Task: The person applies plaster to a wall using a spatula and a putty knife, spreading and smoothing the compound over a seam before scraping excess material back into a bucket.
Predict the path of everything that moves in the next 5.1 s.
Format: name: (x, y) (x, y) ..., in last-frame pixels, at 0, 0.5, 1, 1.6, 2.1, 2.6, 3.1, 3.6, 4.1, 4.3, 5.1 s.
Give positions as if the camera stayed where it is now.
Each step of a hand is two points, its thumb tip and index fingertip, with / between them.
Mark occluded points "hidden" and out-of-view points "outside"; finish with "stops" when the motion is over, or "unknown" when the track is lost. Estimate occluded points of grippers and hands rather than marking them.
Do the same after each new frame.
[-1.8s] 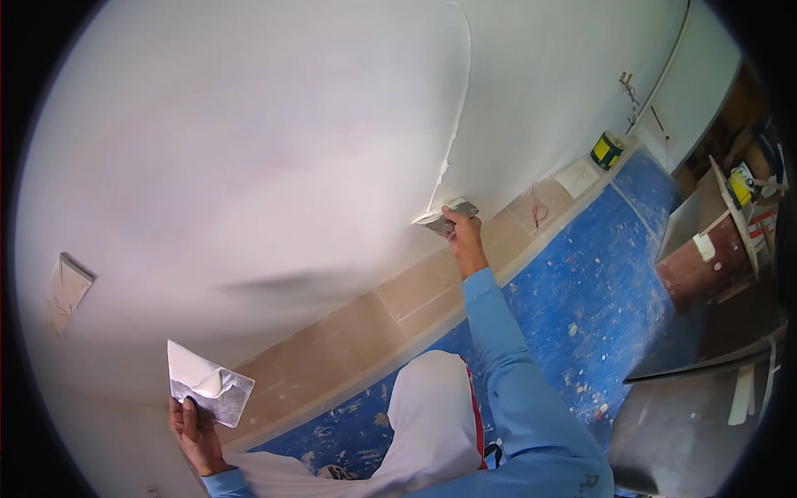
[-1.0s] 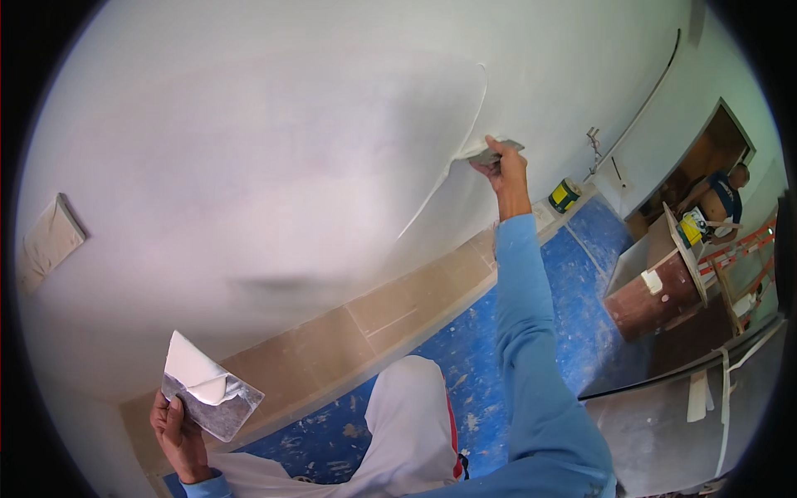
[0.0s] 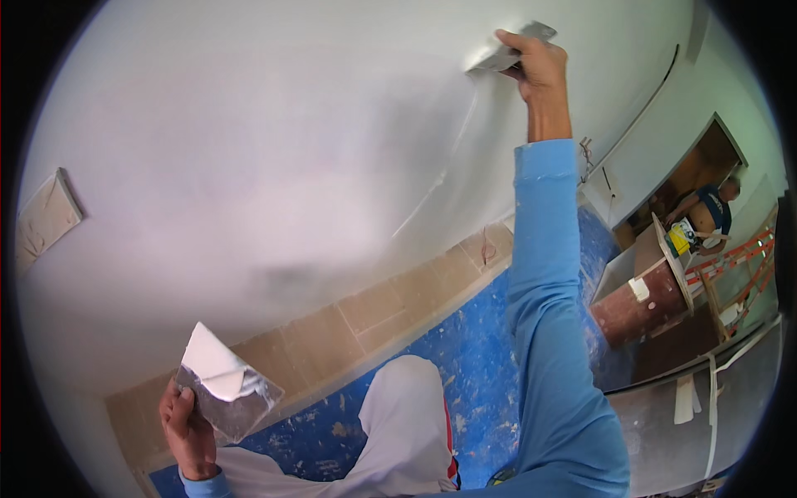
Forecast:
wide steel plastering blade: (225, 385) (281, 312) (226, 306) (277, 335) (197, 402) (188, 409) (200, 395) (223, 392) (224, 393) (227, 392) (237, 361)
steel putty scraper: (509, 50) (334, 284) (342, 273) (320, 290) (368, 321) (352, 306) (365, 288) (412, 234) (448, 176) (461, 149) (493, 53)
left hand: (186, 392)/(192, 369) (251, 322)/(260, 309) (204, 322)/(208, 306) (243, 367)/(256, 337) (179, 393)/(177, 387) (172, 401)/(167, 396) (186, 390)/(181, 382) (208, 382)/(204, 374) (209, 382)/(206, 375) (211, 382)/(207, 375) (204, 356)/(212, 357)
right hand: (495, 33)/(501, 37) (348, 289)/(332, 265) (346, 285)/(336, 263) (331, 300)/(319, 269) (371, 321)/(367, 315) (354, 304)/(352, 301) (364, 286)/(367, 282) (409, 225)/(415, 220) (450, 162)/(451, 162) (468, 135)/(465, 138) (495, 30)/(497, 43)

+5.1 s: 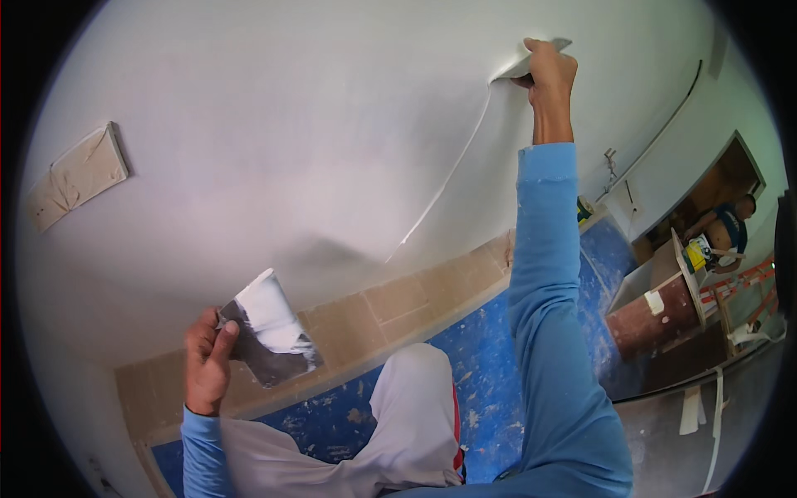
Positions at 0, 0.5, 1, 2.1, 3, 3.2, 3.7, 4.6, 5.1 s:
wide steel plastering blade: (268, 330) (317, 289) (301, 282) (303, 356) (349, 349) (352, 357) (343, 353) (326, 293) (337, 300)
steel putty scraper: (526, 61) (370, 225) (387, 267) (372, 301) (405, 243) (443, 220) (488, 155) (479, 60) (361, 298)
left hand: (235, 322)/(241, 324) (287, 297)/(295, 289) (274, 289)/(275, 280) (285, 362)/(292, 348) (329, 355)/(333, 344) (332, 360)/(337, 348) (323, 363)/(326, 345) (297, 287)/(308, 284) (310, 300)/(320, 289)
right hand: (528, 40)/(529, 52) (389, 238)/(374, 216) (387, 279)/(379, 255) (374, 297)/(368, 295) (411, 237)/(413, 234) (446, 208)/(447, 207) (493, 138)/(485, 138) (466, 66)/(472, 68) (370, 313)/(351, 278)

